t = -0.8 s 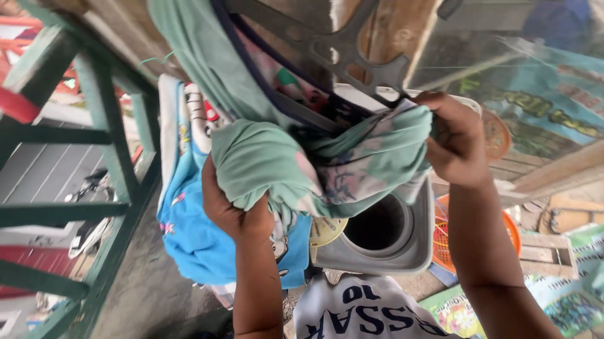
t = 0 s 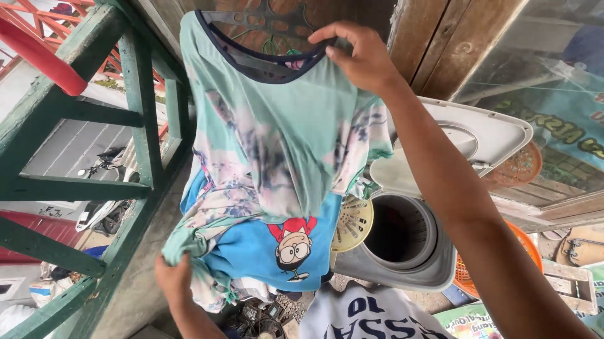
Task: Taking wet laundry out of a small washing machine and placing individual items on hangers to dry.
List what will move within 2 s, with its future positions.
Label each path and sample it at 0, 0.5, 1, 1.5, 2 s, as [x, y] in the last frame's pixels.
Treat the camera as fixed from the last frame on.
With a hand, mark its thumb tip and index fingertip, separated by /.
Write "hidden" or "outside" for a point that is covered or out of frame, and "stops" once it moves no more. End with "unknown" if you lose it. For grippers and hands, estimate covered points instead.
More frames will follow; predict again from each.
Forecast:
mint green floral shirt: [278, 141] [271, 141] [274, 136] [272, 136] [260, 131]
left hand: [185, 253]/[171, 250] [210, 222]/[189, 201] [229, 200]/[227, 204] [237, 207]/[231, 199] [179, 225]/[191, 215]
right hand: [331, 49]/[313, 42] [323, 53]/[308, 47] [330, 41]/[318, 40] [321, 41]/[309, 37] [332, 26]/[319, 23]

